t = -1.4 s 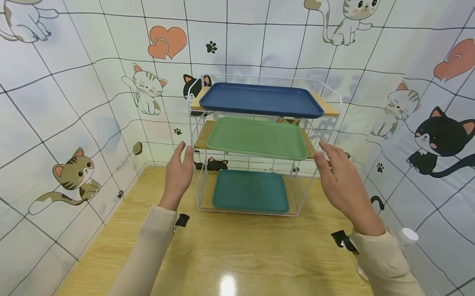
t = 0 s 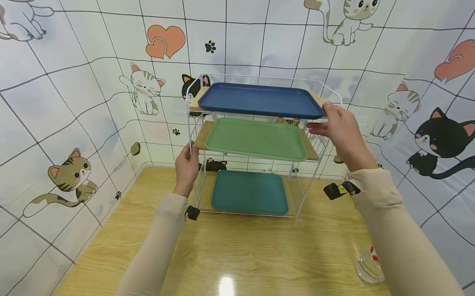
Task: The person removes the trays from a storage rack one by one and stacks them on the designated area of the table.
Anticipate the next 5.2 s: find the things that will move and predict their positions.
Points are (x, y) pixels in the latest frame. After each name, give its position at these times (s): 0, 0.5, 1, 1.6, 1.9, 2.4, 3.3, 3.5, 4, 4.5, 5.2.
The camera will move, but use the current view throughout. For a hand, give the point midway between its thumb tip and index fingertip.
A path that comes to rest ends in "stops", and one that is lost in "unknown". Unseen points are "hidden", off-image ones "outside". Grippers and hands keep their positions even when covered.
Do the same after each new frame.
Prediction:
dark blue tray: (260, 99) (260, 100) (260, 100) (260, 100) (263, 101) (264, 105) (270, 113) (274, 119) (281, 129) (283, 140) (281, 161)
right hand: (326, 102) (323, 104) (321, 105) (323, 106) (326, 107) (329, 112) (347, 126) (354, 131) (364, 145) (371, 158) (366, 183)

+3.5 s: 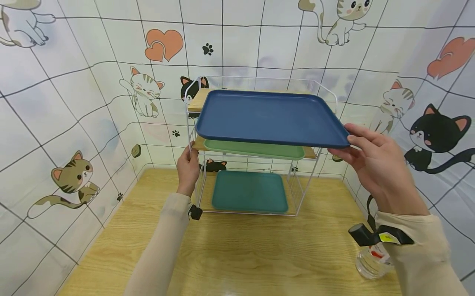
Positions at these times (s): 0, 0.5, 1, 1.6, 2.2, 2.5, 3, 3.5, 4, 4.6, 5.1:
dark blue tray: (269, 118) (276, 128) (278, 138) (276, 159) (276, 175) (276, 184) (275, 192) (273, 200) (271, 212) (269, 223) (266, 229)
right hand: (347, 128) (357, 142) (363, 154) (360, 178) (355, 196) (352, 205) (349, 216) (347, 225) (341, 235) (335, 247) (328, 250)

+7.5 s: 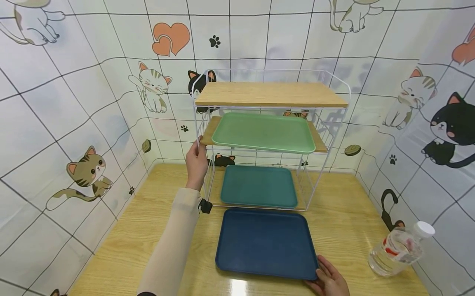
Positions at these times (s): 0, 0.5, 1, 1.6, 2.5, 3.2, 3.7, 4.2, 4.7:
right hand: (318, 263) (318, 263) (313, 257) (315, 256) (326, 225) (329, 189) (331, 166) (326, 150) (319, 145)

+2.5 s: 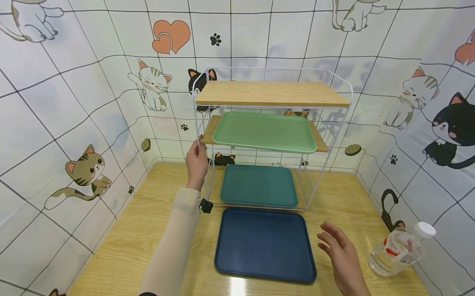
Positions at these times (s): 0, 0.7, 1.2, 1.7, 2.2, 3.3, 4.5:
right hand: (326, 225) (331, 190) (332, 166) (328, 150) (320, 144) (319, 141) (324, 138)

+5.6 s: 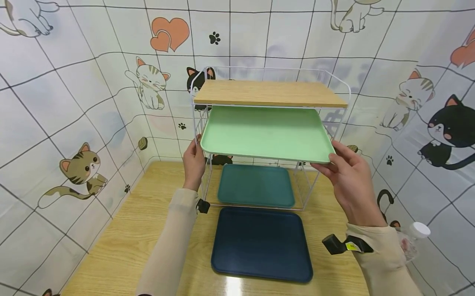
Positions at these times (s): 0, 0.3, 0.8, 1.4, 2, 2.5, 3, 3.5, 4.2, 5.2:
light green tray: (266, 132) (268, 137) (270, 147) (273, 166) (273, 187) (273, 202) (276, 213) (270, 223) (267, 235) (263, 241)
right hand: (335, 145) (336, 152) (340, 164) (345, 186) (344, 207) (341, 223) (339, 234) (329, 244) (319, 252) (316, 263)

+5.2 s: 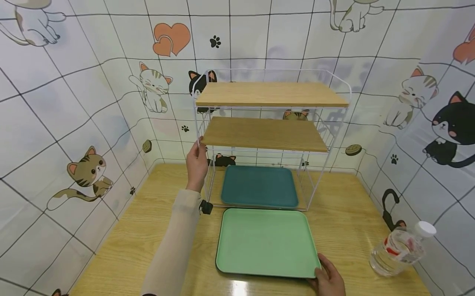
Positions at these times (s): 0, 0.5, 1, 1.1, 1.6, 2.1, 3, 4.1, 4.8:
right hand: (320, 264) (321, 268) (320, 253) (320, 243) (314, 207) (304, 191) (300, 195) stops

